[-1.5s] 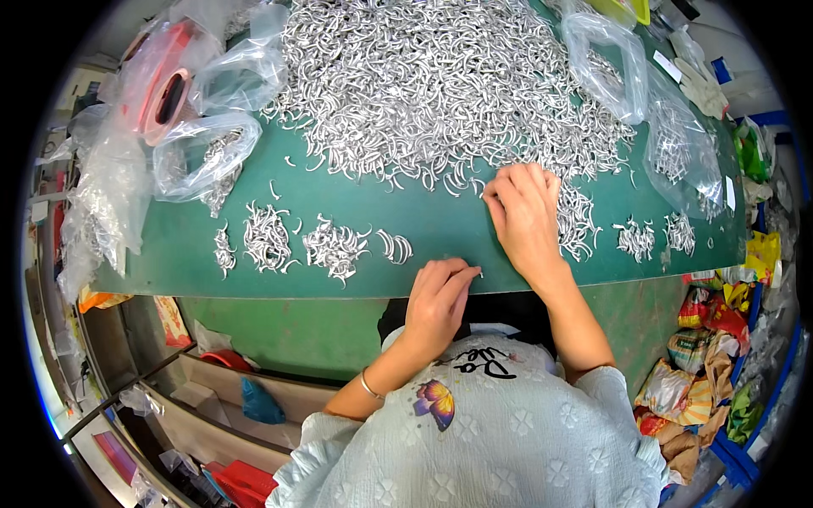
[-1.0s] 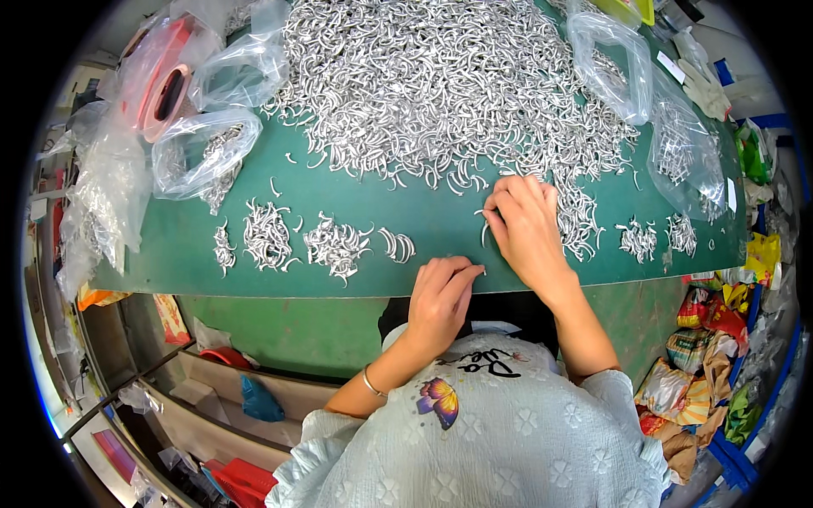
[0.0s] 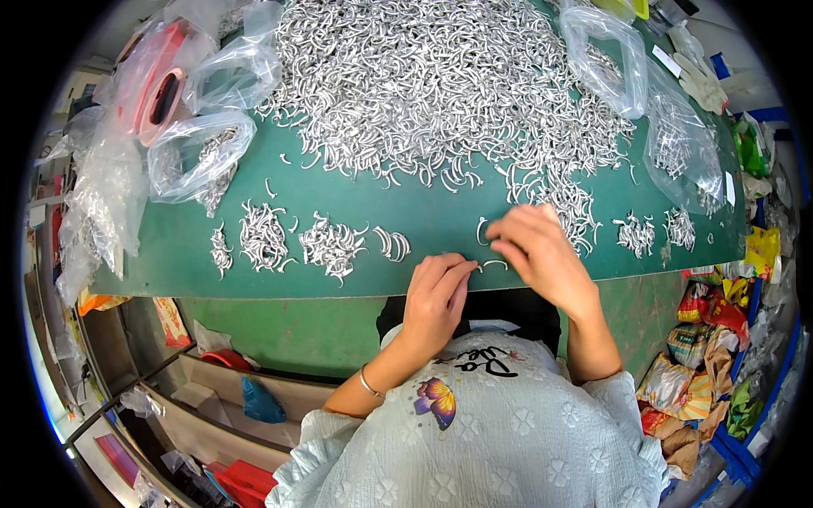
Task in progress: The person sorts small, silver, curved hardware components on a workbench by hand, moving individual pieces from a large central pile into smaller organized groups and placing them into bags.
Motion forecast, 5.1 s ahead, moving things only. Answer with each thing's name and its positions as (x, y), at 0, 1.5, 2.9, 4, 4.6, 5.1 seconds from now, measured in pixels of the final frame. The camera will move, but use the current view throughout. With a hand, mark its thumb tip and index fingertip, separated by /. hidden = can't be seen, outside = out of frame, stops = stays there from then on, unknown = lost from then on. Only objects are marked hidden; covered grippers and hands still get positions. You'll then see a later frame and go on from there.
left hand: (463, 276)/(472, 263) (464, 278)/(475, 263) (474, 276)/(483, 261) stops
right hand: (497, 251)/(495, 240) (505, 238)/(503, 219) (518, 201)/(523, 193) (521, 200)/(525, 182) (504, 199)/(509, 178) (501, 199)/(507, 182)

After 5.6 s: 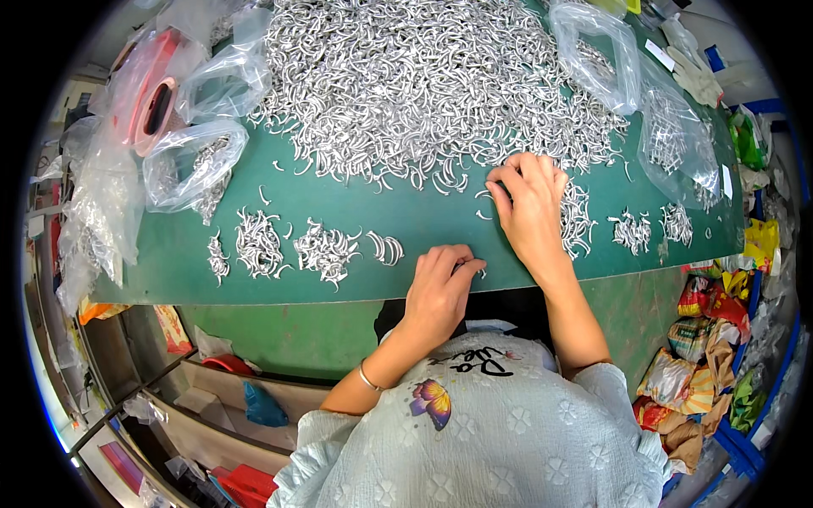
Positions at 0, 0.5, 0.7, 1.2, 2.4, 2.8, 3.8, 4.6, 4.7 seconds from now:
left hand: (466, 277)/(480, 264) (465, 274)/(479, 261) (465, 274)/(479, 259) (468, 272)/(482, 250) (472, 276)/(479, 265) (475, 279)/(479, 264) (467, 273)/(476, 250) stops
right hand: (491, 189)/(495, 178) (488, 192)/(489, 186) (505, 190)/(503, 177) (510, 211)/(512, 202) (488, 221)/(488, 197) (483, 230)/(487, 214) (476, 193)/(483, 182) (479, 235)/(480, 230) (473, 213)/(472, 202)

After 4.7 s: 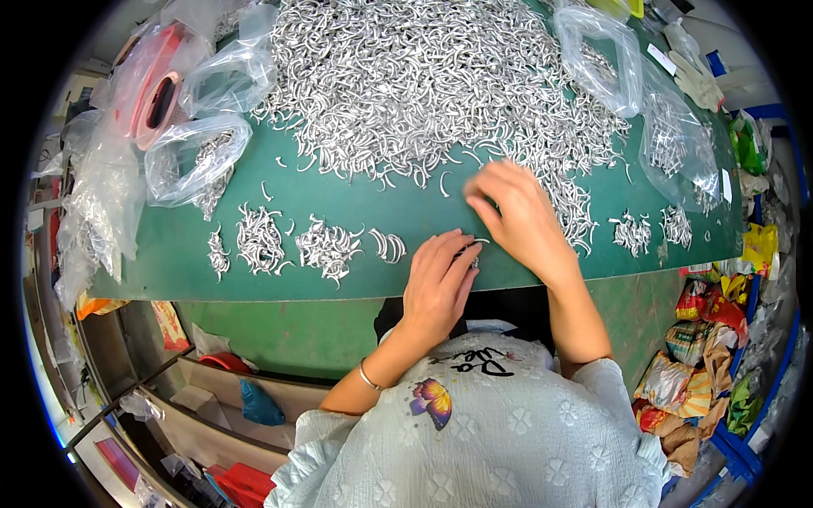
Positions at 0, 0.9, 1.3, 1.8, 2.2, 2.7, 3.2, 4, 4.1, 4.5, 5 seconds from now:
bunch of curved silver pieces: (474, 263) hidden hidden (463, 270) (458, 268) (450, 292) (496, 280) (569, 260) (622, 259) (695, 256) hidden
left hand: (471, 271)/(477, 245) (469, 271)/(474, 257) (470, 271)/(473, 258) (469, 269)/(468, 248) (468, 324)/(485, 321) (441, 273)/(480, 281) (480, 301)/(483, 327) (492, 283)/(509, 286) (476, 270)/(492, 271) (449, 256)/(467, 253) (453, 255)/(469, 252)
right hand: (475, 213)/(475, 202) (480, 183)/(488, 179) (477, 191)/(487, 186) (475, 191)/(484, 188) (464, 249)/(472, 245) (464, 294)/(462, 281) (506, 281)/(492, 262) (583, 222)/(577, 237) (638, 229)/(633, 244) (713, 246)/(705, 246) (720, 238)/(708, 234)

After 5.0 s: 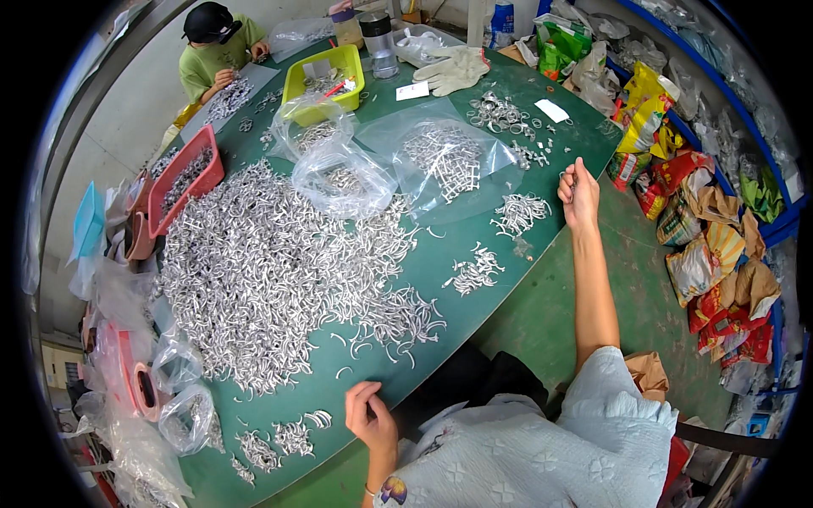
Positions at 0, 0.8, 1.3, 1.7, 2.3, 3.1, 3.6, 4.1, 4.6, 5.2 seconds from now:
right hand: (580, 157)/(567, 170) (536, 177)/(533, 180) (527, 191)/(527, 189) (544, 168)/(537, 170) (529, 197)/(525, 189) (529, 195)/(532, 192) (523, 192)/(531, 191) (554, 155)/(546, 156) (511, 216)/(511, 211) (570, 164)/(568, 169)

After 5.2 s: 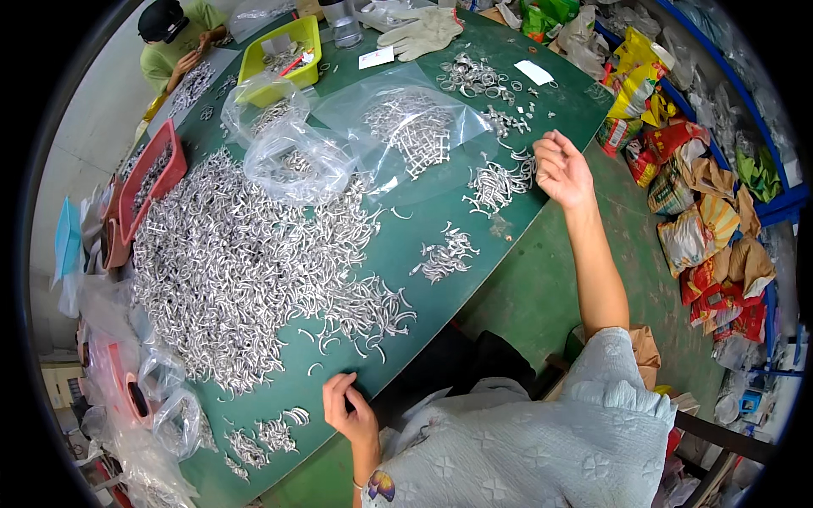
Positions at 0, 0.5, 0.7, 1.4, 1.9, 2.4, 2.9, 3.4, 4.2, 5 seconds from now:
left hand: (346, 386)/(350, 376) (345, 385)/(350, 376) (346, 386)/(350, 375) (346, 385)/(351, 375) (352, 381)/(356, 371) (353, 382)/(356, 372) (350, 384)/(355, 374) (353, 384)/(357, 372) (341, 375)/(372, 351) (227, 463)/(226, 450)
right hand: (555, 130)/(552, 136) (541, 144)/(544, 146) (529, 151)/(535, 152) (521, 147)/(526, 149) (543, 128)/(534, 141) (554, 123)/(550, 144) (507, 164)/(520, 167) (519, 143)/(527, 154) (357, 394)/(371, 389) (358, 399)/(357, 398)

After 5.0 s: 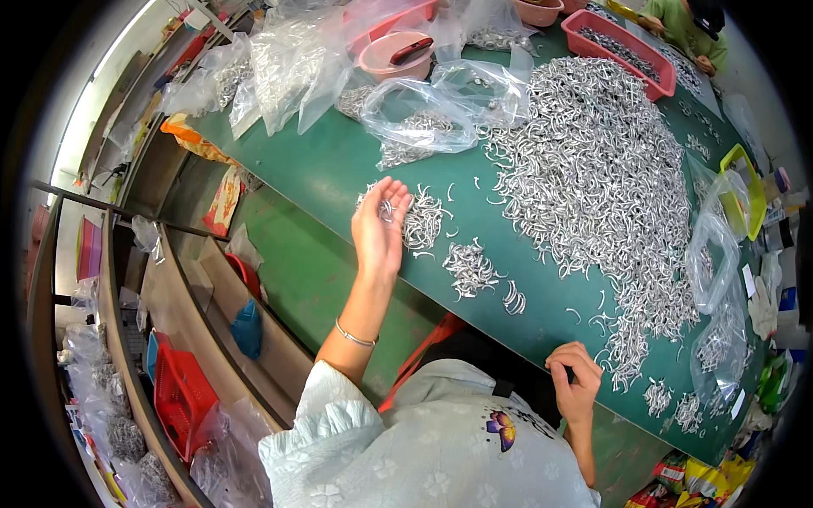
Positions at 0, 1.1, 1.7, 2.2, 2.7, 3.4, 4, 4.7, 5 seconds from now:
left hand: (377, 188)/(393, 182) (463, 350)/(471, 352) (489, 316)/(517, 283) unknown
right hand: (548, 361)/(552, 361) (536, 464)/(547, 455) (541, 464)/(546, 463) (561, 439)/(568, 444) (557, 438)/(564, 445) (552, 443)/(558, 446) (550, 449)/(554, 449) stops

